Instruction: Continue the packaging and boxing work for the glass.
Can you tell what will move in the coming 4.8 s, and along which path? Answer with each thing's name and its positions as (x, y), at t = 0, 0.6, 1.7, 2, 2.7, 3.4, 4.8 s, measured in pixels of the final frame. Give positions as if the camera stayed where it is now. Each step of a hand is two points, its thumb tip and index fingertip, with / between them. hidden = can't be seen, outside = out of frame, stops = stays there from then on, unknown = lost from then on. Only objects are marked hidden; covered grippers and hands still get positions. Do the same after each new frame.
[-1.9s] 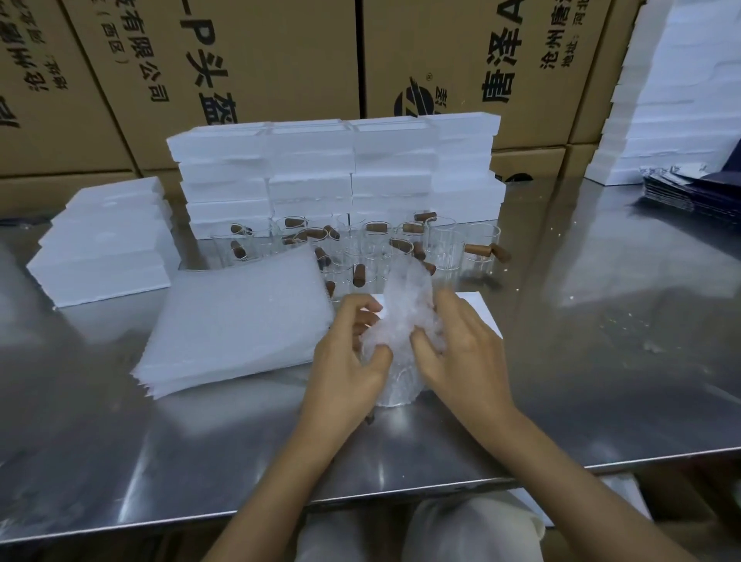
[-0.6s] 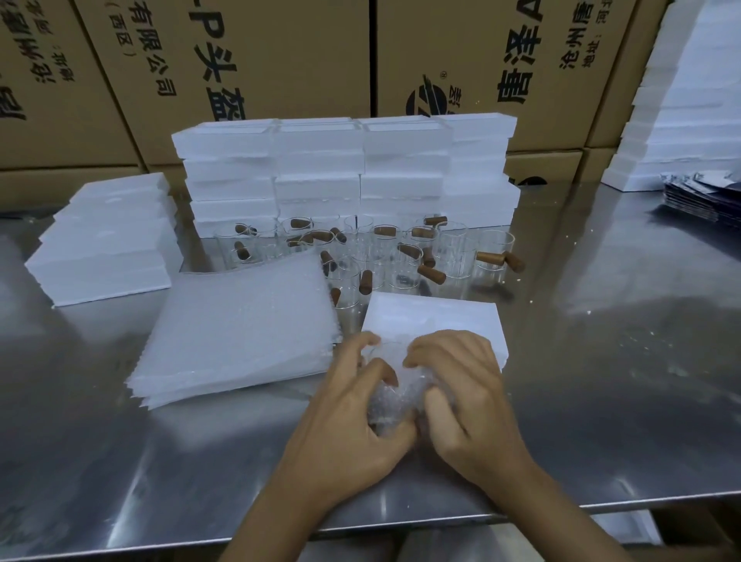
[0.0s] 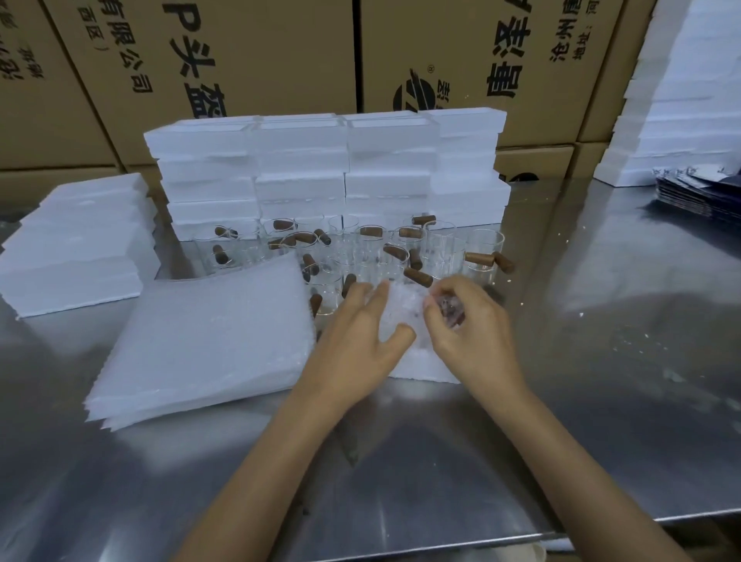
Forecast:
bubble-wrapped glass with wooden handle: (408, 319) (401, 313) (391, 311) (391, 311) hidden hidden hidden
white foam box base: (424, 353) (424, 353) (424, 353) (424, 353) (424, 353) (425, 340) (75, 326)
white foam box lid: (391, 131) (391, 131) (416, 85) (425, 124) (423, 297) (428, 294) (33, 291)
left hand: (404, 322)/(385, 273) (402, 322)/(379, 275) (378, 103)/(386, 61) (375, 95)/(380, 81) (382, 263)/(381, 268) (387, 262)/(361, 254) (37, 264)/outside
right hand: (428, 300)/(431, 293) (430, 306)/(436, 317) (442, 89)/(458, 65) (463, 89)/(470, 121) (444, 260)/(474, 294) (455, 261)/(459, 288) (374, 247)/(381, 251)

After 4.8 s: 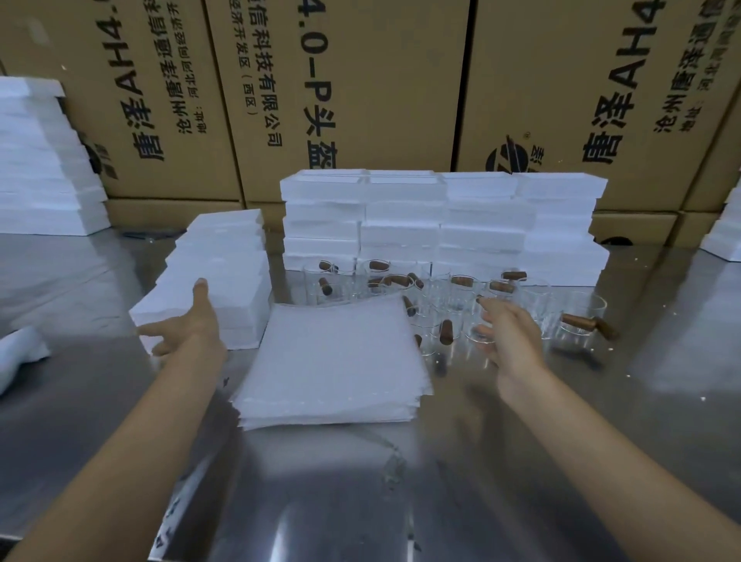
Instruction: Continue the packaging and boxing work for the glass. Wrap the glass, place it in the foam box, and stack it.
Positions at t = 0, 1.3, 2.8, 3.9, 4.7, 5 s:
white foam box base: (222, 334) (223, 301) stops
white foam box lid: (199, 301) (217, 275) stops
white foam box base: (405, 189) (405, 189) (536, 405) (518, 387) stops
glass cup with wooden handle: (483, 320) (483, 320) (483, 320) (484, 268) (427, 300) (431, 287)
bubble wrap bag: (336, 357) (336, 357) (336, 357) (352, 345) (374, 290) (408, 279)
left hand: (201, 279)/(141, 333) (385, 212)/(368, 183) (502, 409)/(498, 389) (396, 303)/(395, 310) (441, 297)/(452, 297) (417, 264)/(402, 239)
right hand: (481, 299)/(486, 303) (460, 332)/(455, 362) (574, 328)/(565, 330) (502, 282)/(493, 297) (448, 312)/(459, 330) (458, 297)/(447, 314)

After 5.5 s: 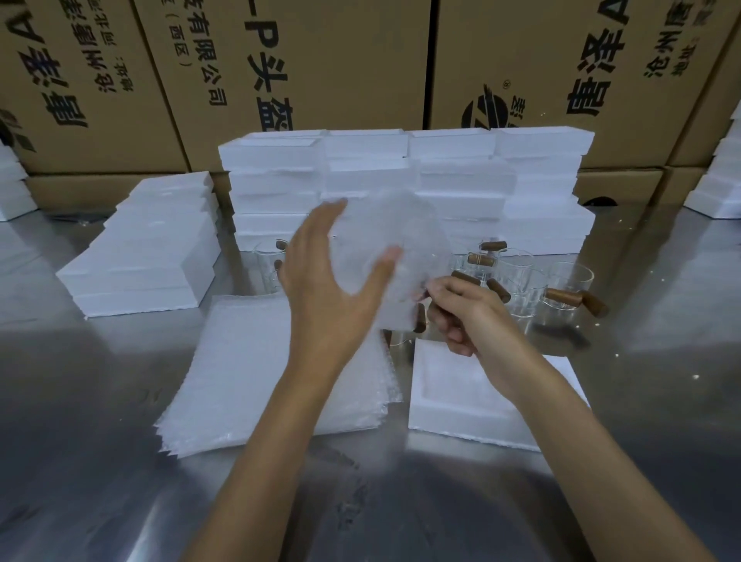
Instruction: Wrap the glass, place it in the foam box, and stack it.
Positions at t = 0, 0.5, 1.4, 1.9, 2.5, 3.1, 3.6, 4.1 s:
glass cup with wooden handle: (396, 272) (406, 285) (390, 298) (384, 292) (433, 297) (511, 444) (494, 427) (487, 445)
bubble wrap bag: (382, 257) (389, 283) (410, 295) (408, 284) (462, 274) (538, 420) (500, 401) (493, 431)
left hand: (393, 245)/(343, 196) (374, 269)/(340, 234) (409, 269)/(399, 260) (391, 257)/(375, 249) (449, 302)/(441, 270) (550, 508)/(519, 418) (491, 412)/(480, 389) (477, 444)/(469, 454)
right hand: (428, 287)/(415, 304) (441, 289)/(426, 310) (414, 292)/(399, 314) (466, 263)/(447, 272) (468, 275)/(474, 271) (539, 426)/(566, 448) (512, 433)/(529, 386) (521, 473)/(510, 438)

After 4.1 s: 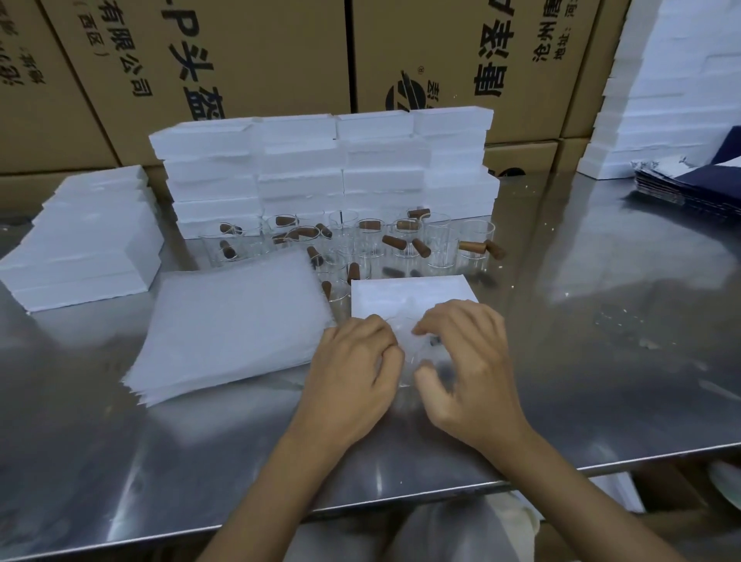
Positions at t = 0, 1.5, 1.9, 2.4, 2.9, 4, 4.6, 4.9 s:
white foam box base: (415, 308) (415, 308) (415, 308) (415, 308) (415, 308) (415, 308) (413, 320) (418, 251)
glass cup with wooden handle: (399, 348) (385, 289) (385, 289) (385, 289) (385, 289) hidden hidden hidden
bubble wrap bag: (403, 336) (390, 289) (390, 289) (390, 289) (390, 289) hidden hidden hidden
white foam box lid: (386, 153) (386, 153) (386, 153) (399, 147) (415, 145) (418, 283) (407, 279) (417, 201)
left hand: (391, 347)/(391, 362) (402, 267)/(394, 233) (366, 162)/(362, 138) (383, 154)/(385, 133) (412, 159)/(419, 126) (394, 317)/(407, 256) (388, 319)/(393, 251) (375, 205)/(337, 181)
right hand: (423, 361)/(416, 340) (463, 296)/(460, 268) (436, 181)/(448, 152) (429, 150)/(429, 154) (438, 127)/(436, 151) (463, 272)/(458, 288) (447, 260)/(435, 270) (478, 195)/(451, 207)

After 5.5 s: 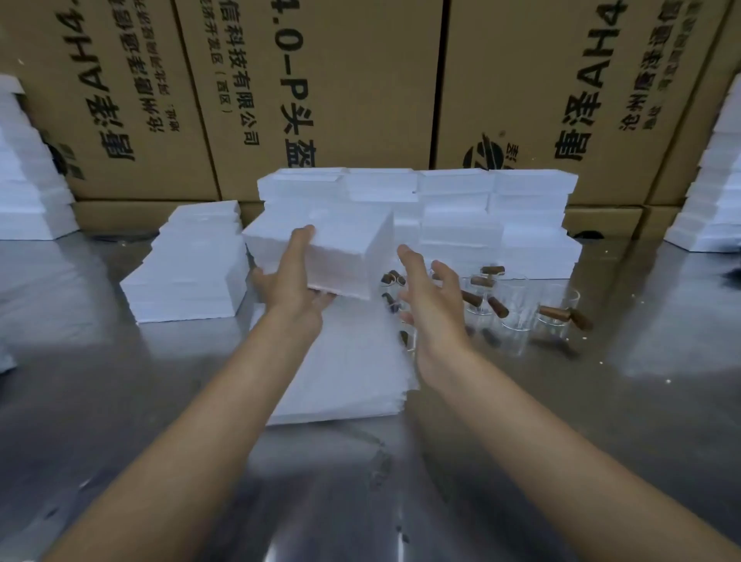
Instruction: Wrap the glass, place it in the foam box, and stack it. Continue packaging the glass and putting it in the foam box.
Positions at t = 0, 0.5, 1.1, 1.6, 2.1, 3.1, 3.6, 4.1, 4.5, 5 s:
white foam box base: (324, 273) (223, 261) (208, 258) stops
white foam box lid: (321, 234) (205, 227) stops
white foam box base: (301, 185) (301, 185) (301, 185) (299, 186) (405, 199) (512, 382) stops
glass cup with wooden handle: (437, 301) (437, 301) (437, 301) (437, 301) (437, 301) (437, 301) (437, 309) (406, 254) (384, 298) (389, 294)
bubble wrap bag: (342, 359) (342, 359) (342, 359) (342, 359) (342, 359) (328, 358) (323, 355) (350, 344) (365, 321) (374, 311)
left hand: (318, 229)/(283, 249) (194, 216)/(133, 241) (307, 212)/(291, 182) (316, 191)/(311, 176) (425, 233)/(421, 226) (376, 309)/(362, 307) (379, 332)/(373, 340) (358, 294)/(364, 306) (354, 261)/(362, 269) (345, 268)/(351, 273)
right hand: (402, 247)/(427, 258) (449, 291)/(453, 293) (446, 317)/(446, 303) (431, 323)/(429, 306) (489, 314)/(487, 298) (528, 295)/(520, 301) (434, 312)/(443, 329) (430, 276)/(414, 293) (399, 316)/(399, 323) (418, 297)/(411, 301)

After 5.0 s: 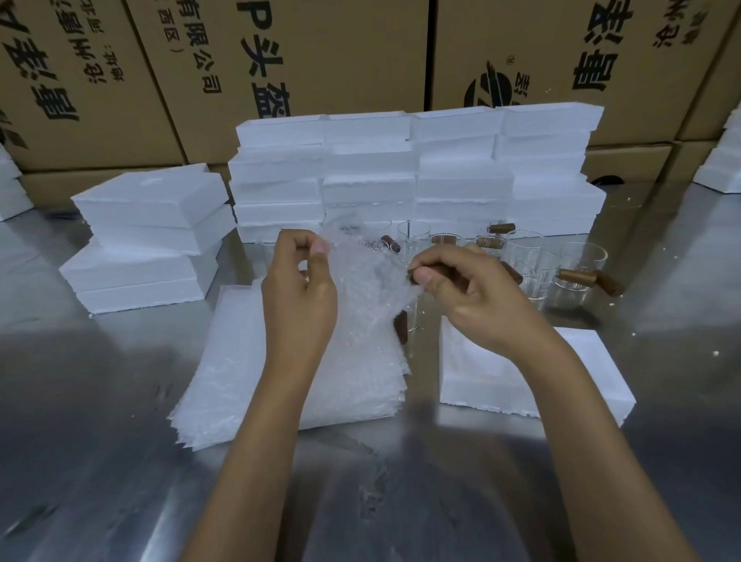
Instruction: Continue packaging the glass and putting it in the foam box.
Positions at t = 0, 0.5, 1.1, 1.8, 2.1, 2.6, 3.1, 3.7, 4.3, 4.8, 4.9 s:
glass cup with wooden handle: (376, 272) (392, 284) (391, 275) (382, 267) (366, 269) (335, 243) (380, 266) (385, 270) (469, 308) (450, 314) (450, 318)
bubble wrap bag: (353, 301) (364, 283) (398, 263) (423, 274) (413, 276) (378, 208) (415, 237) (403, 237) (476, 277) (455, 292) (455, 299)
left hand: (319, 240)/(328, 246) (402, 258)/(411, 254) (379, 261)/(386, 236) (376, 245)/(363, 228) (383, 271)/(356, 231) (349, 244)/(345, 217) (410, 302)/(379, 244) (420, 289)/(382, 240) (463, 300)/(466, 297) (418, 315)/(447, 304) (419, 310)/(436, 322)
right hand: (415, 272)/(406, 279) (442, 293)/(435, 306) (398, 273)/(380, 270) (404, 277)/(372, 277) (413, 282)/(395, 286) (393, 288)/(383, 269) (439, 240)/(443, 245) (406, 278)/(390, 273) (464, 310)/(473, 289) (451, 328)/(452, 291) (445, 330)/(446, 295)

